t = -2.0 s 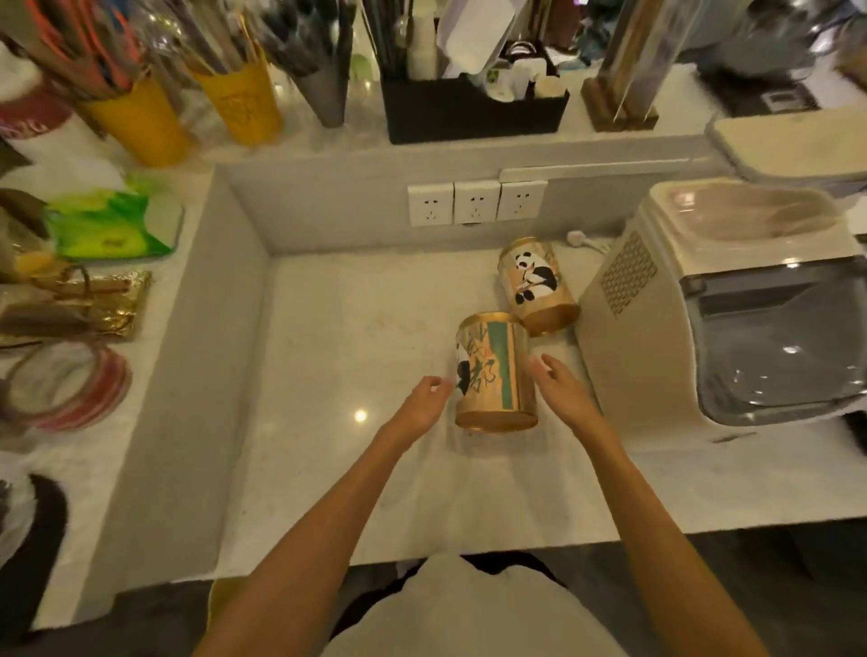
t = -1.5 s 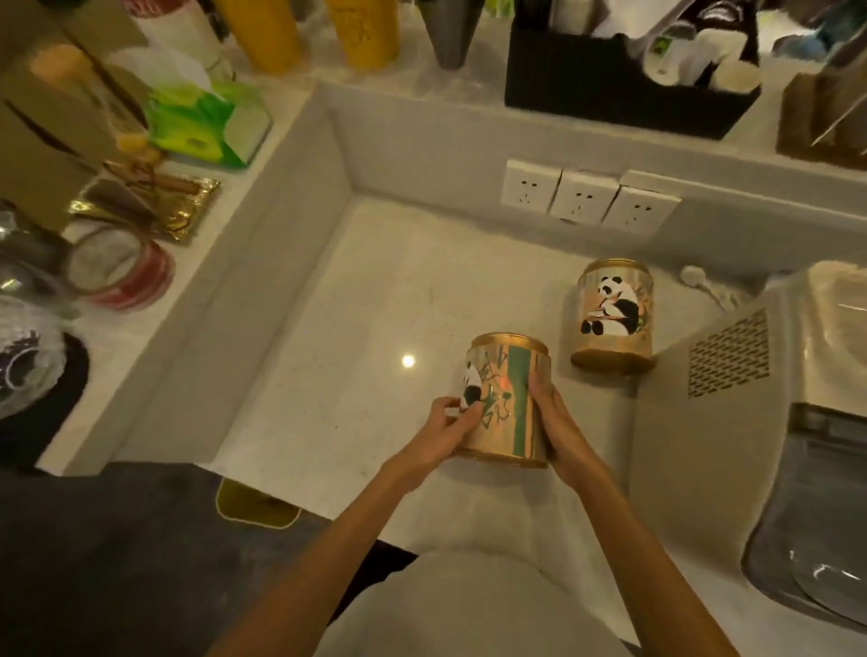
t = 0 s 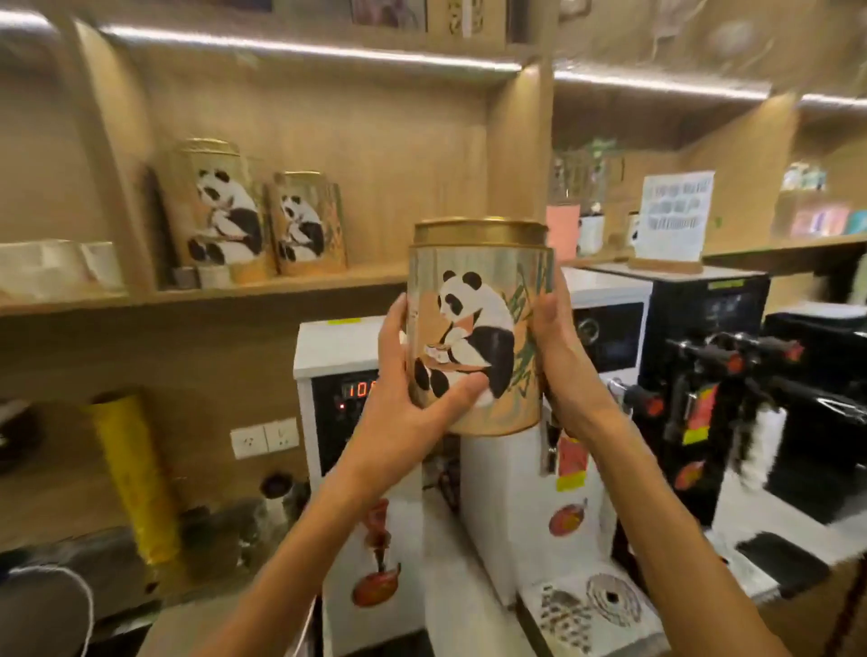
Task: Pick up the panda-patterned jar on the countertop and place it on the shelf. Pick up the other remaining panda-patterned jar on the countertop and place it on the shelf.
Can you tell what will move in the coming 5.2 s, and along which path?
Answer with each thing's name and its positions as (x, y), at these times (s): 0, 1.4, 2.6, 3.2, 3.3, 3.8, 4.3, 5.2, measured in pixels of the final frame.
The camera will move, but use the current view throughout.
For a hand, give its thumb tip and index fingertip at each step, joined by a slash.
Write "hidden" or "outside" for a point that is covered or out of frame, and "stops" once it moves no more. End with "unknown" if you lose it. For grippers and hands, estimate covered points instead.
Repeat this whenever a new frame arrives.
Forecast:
gold panda-patterned jar: (480, 326) (381, 232) stops
left hand: (486, 382)/(410, 288) (385, 248)/(355, 243) (378, 251)/(352, 241) (345, 329)/(340, 331) (317, 398)/(307, 392) unknown
right hand: (528, 296)/(531, 264) (383, 229)/(394, 235) (381, 256)/(401, 236) (391, 282)/(394, 302) (386, 333)/(379, 354) unknown

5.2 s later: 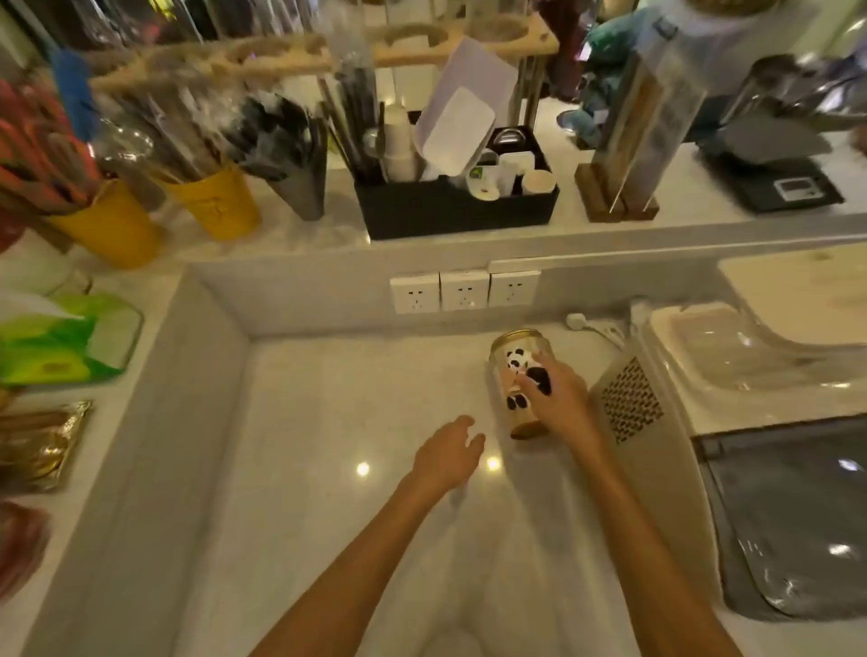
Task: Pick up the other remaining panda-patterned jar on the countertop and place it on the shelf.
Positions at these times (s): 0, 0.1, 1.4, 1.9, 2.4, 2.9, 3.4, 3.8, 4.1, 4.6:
gold panda-patterned jar: (526, 383) (524, 386) outside hidden hidden hidden hidden hidden hidden hidden
left hand: (483, 433)/(472, 418) (502, 404)/(484, 393) outside unknown
right hand: (519, 377)/(527, 360) (522, 347)/(541, 337) outside unknown

